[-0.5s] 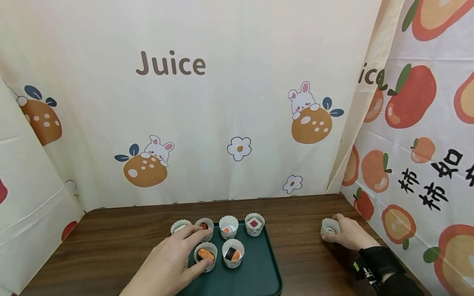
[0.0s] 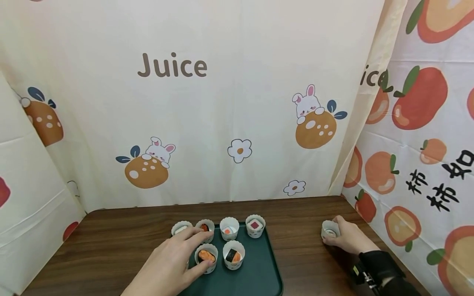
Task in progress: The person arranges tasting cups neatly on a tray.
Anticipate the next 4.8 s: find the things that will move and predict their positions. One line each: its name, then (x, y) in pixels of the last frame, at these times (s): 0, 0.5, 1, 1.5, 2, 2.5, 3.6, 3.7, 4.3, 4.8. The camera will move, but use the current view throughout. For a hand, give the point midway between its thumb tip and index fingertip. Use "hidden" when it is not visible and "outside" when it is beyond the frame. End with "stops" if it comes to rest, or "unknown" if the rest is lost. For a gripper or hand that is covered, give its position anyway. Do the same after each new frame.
white paper tasting cup with a white sushi roll piece: (330, 231) (326, 231) (319, 231) (312, 231) (305, 233) (289, 238) (273, 246) (270, 245) (265, 243) (264, 243)
left hand: (213, 253) (214, 253) (215, 253) (216, 252) (223, 251) (241, 245) (273, 247) stops
right hand: (330, 234) (325, 233) (317, 233) (308, 235) (300, 238) (283, 243) (267, 250) (268, 250) (270, 249) (275, 255)

